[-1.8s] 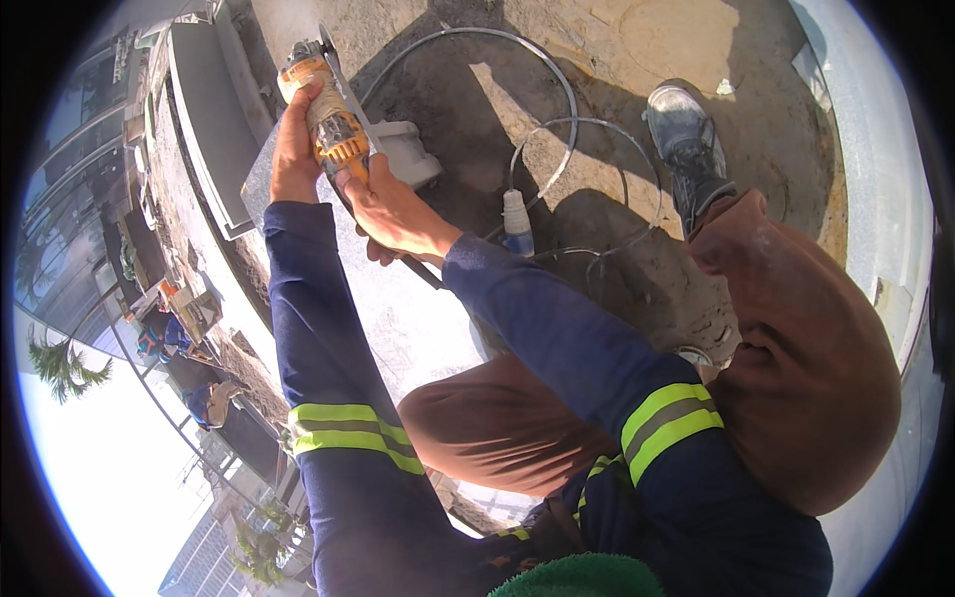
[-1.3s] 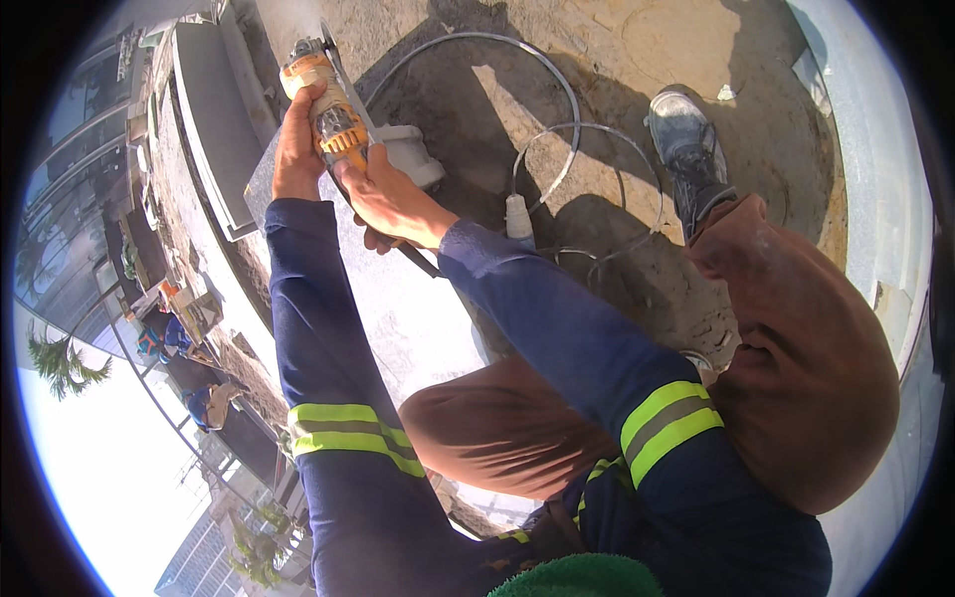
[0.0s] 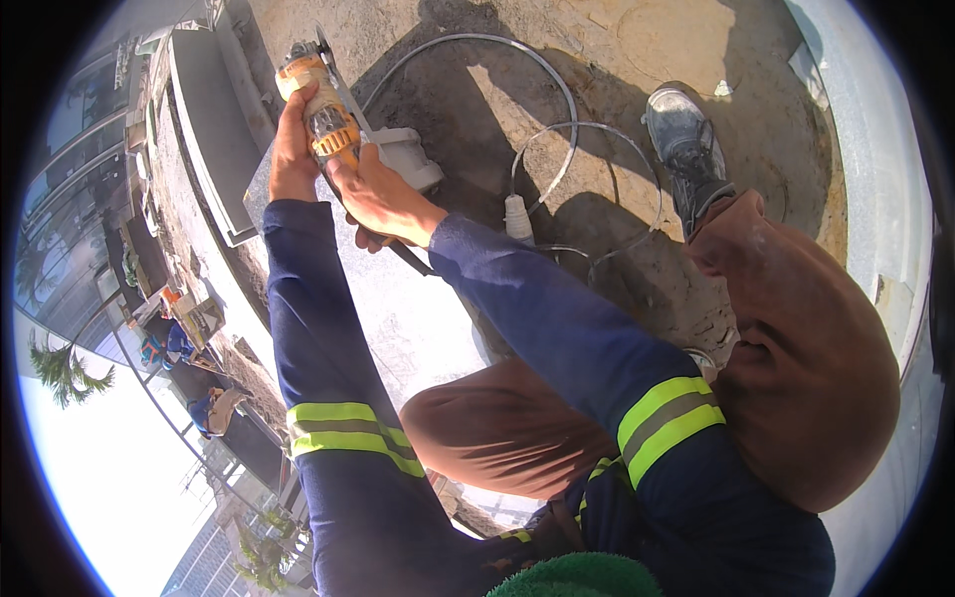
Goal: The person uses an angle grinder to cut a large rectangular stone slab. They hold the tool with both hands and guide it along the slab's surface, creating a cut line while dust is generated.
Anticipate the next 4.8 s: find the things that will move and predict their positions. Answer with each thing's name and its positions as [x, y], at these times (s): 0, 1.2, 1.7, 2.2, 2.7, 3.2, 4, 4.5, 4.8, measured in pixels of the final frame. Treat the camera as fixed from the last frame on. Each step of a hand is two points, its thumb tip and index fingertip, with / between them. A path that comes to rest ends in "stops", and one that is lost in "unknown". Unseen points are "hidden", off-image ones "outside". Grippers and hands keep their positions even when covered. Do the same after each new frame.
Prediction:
yellow angle grinder: [330, 121] [331, 128] [334, 130] [331, 146] [339, 145] [343, 148] [341, 141] [336, 140] [336, 135]
left hand: [313, 84]/[330, 87] [306, 90]/[330, 92] [311, 91]/[335, 90] [306, 109]/[330, 107] [312, 108]/[337, 108] [317, 112]/[340, 109] [313, 106]/[337, 103] [311, 104]/[336, 102] [313, 98]/[338, 99]
right hand: [333, 165]/[358, 176] [337, 184]/[358, 195] [341, 189]/[365, 198] [341, 230]/[343, 214] [349, 202]/[369, 215] [347, 209]/[372, 215] [350, 208]/[376, 209] [345, 212]/[357, 211] [348, 211]/[351, 202]

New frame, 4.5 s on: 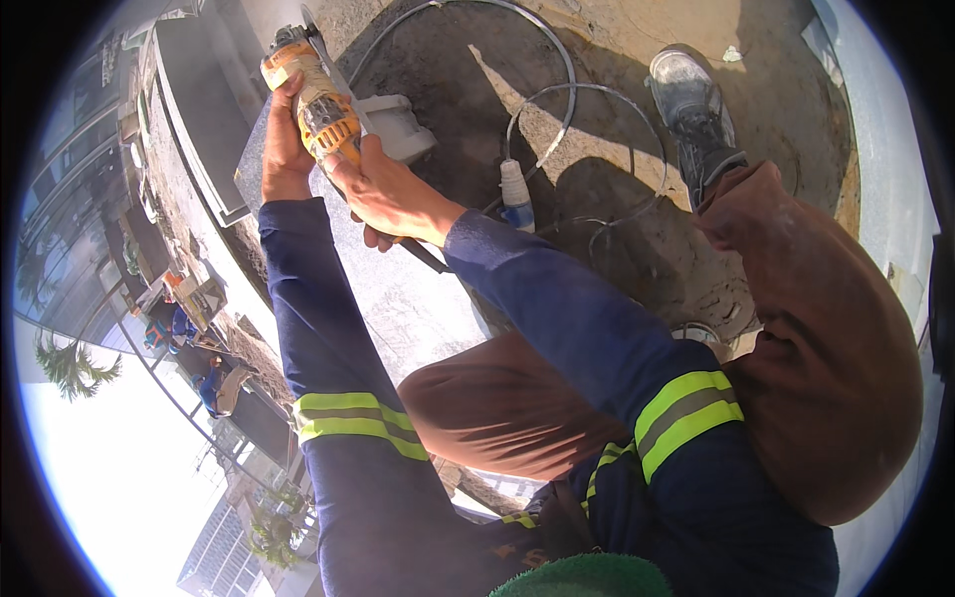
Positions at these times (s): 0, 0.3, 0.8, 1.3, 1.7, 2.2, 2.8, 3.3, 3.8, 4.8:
yellow angle grinder: [321, 109] [321, 104] [323, 107] [326, 112] [330, 113] [334, 123] [330, 117] [327, 108] [320, 107] [318, 102]
right hand: [331, 182]/[344, 180] [334, 181]/[339, 172] [356, 193]/[345, 163] [346, 201]/[338, 188] [340, 198]/[355, 177] [347, 203]/[356, 180] [338, 184]/[356, 178] [333, 201]/[342, 170] [334, 185]/[340, 172] [328, 179]/[347, 175]

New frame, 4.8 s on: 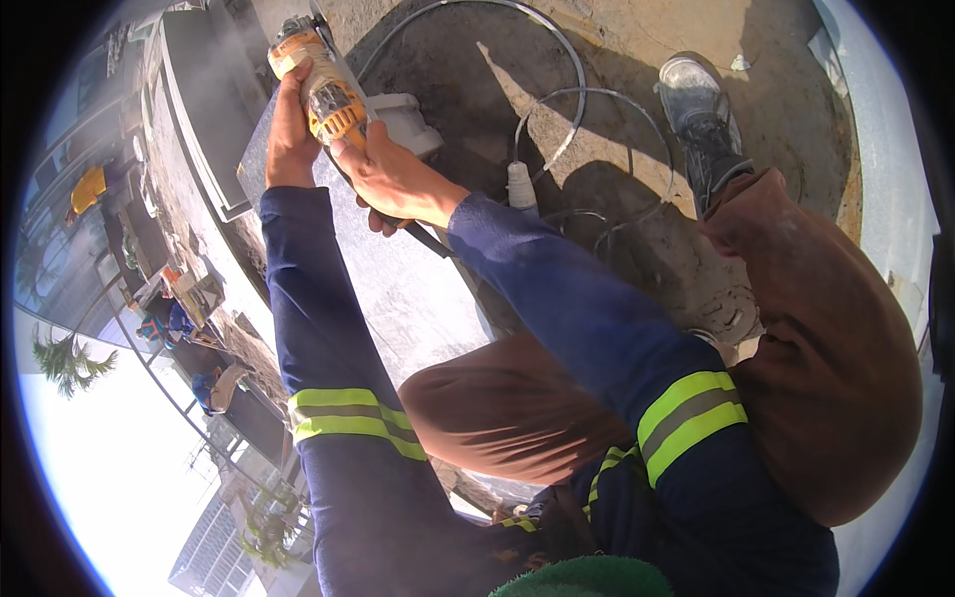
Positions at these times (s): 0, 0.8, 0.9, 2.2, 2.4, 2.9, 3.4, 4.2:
yellow angle grinder: [327, 97] [337, 111] [335, 114] [332, 109] [330, 105] [322, 99] [326, 95] [330, 118]
right hand: [335, 175]/[354, 171] [348, 181]/[359, 185] [344, 194]/[355, 196] [338, 169]/[364, 173] [336, 174]/[355, 171] [333, 196]/[348, 183] [325, 185]/[341, 163] [346, 206]/[343, 184]

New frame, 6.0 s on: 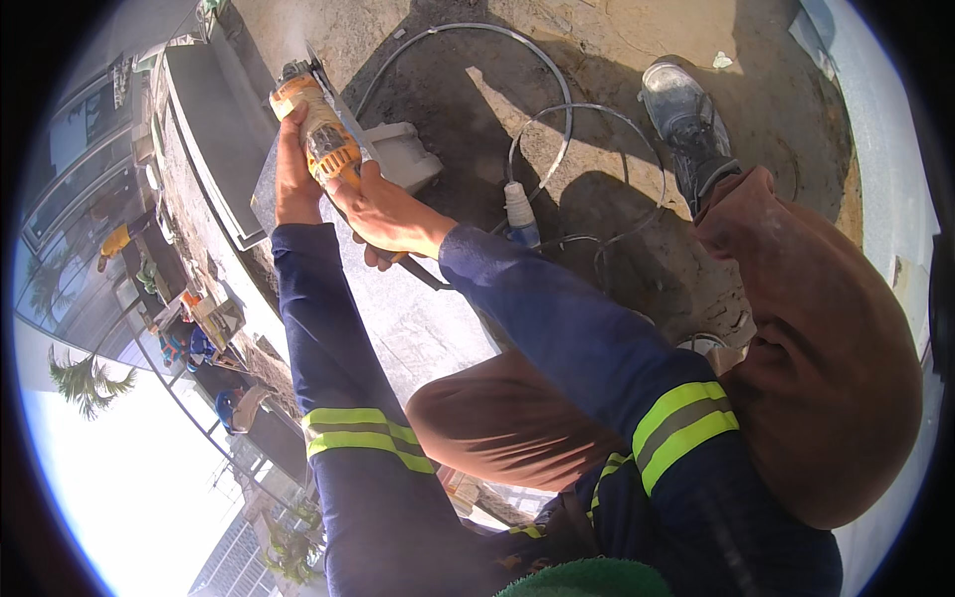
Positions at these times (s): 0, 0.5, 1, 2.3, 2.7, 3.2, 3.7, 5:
yellow angle grinder: [325, 139] [321, 131] [329, 121] [334, 154] [338, 155] [342, 160] [343, 157] [335, 146]
left hand: [301, 104]/[326, 105] [298, 96]/[323, 97] [303, 92]/[327, 93] [307, 116]/[335, 122] [308, 118]/[337, 123] [309, 120]/[337, 123] [311, 121]/[336, 117] [306, 112]/[331, 111]
right hand: [345, 221]/[341, 210] [330, 203]/[344, 184] [329, 195]/[344, 178] [353, 250]/[354, 217] [353, 245]/[348, 217] [372, 254]/[377, 228] [366, 253]/[373, 235] [360, 230]/[352, 205]

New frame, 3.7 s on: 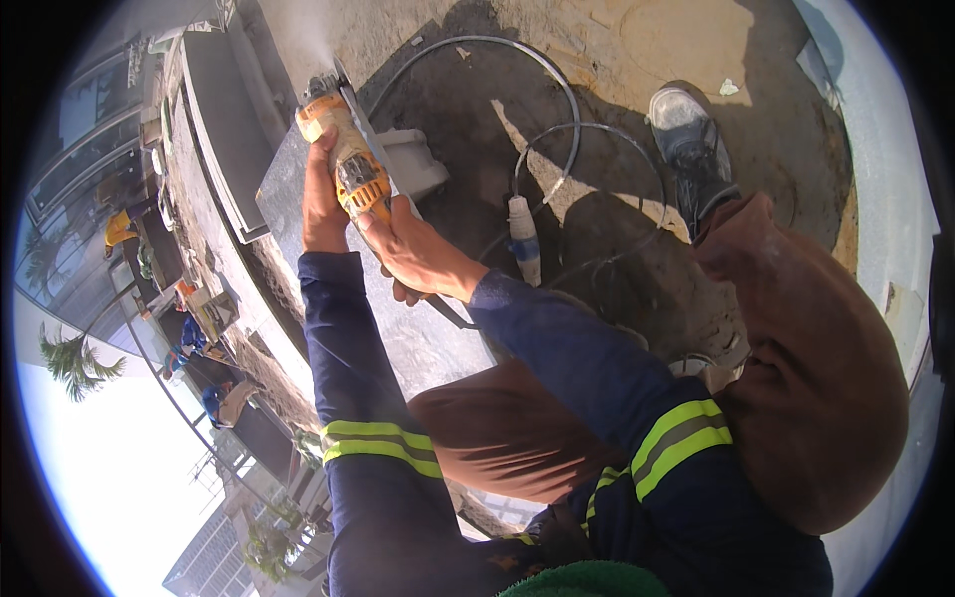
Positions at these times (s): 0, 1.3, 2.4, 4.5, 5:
yellow angle grinder: [357, 167] [350, 155] [344, 147] [354, 172] [350, 160]
left hand: [328, 130]/[352, 126] [324, 120]/[347, 120] [321, 111]/[341, 111] [325, 133]/[351, 135] [324, 122]/[349, 121]
right hand: [374, 262]/[382, 245] [369, 239]/[363, 214] [371, 234]/[374, 209] [375, 265]/[383, 242] [376, 253]/[381, 229]

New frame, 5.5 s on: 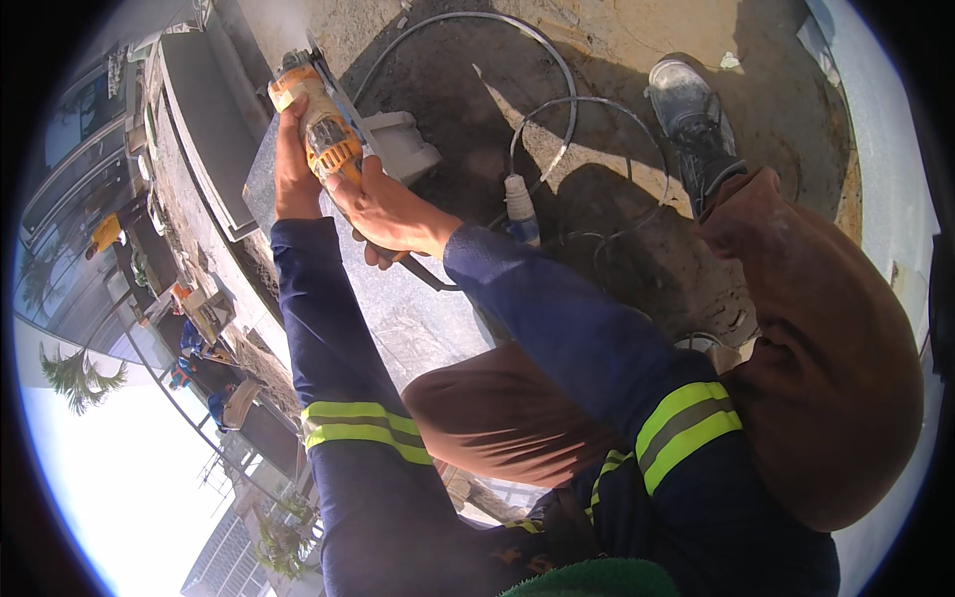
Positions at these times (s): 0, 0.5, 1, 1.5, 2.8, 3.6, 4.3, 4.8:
right hand: [342, 220]/[341, 211] [341, 217]/[341, 204] [362, 233]/[368, 210] [358, 239]/[361, 211] [338, 217]/[360, 205] [342, 224]/[341, 203] [367, 234]/[372, 208] [359, 237]/[368, 212]

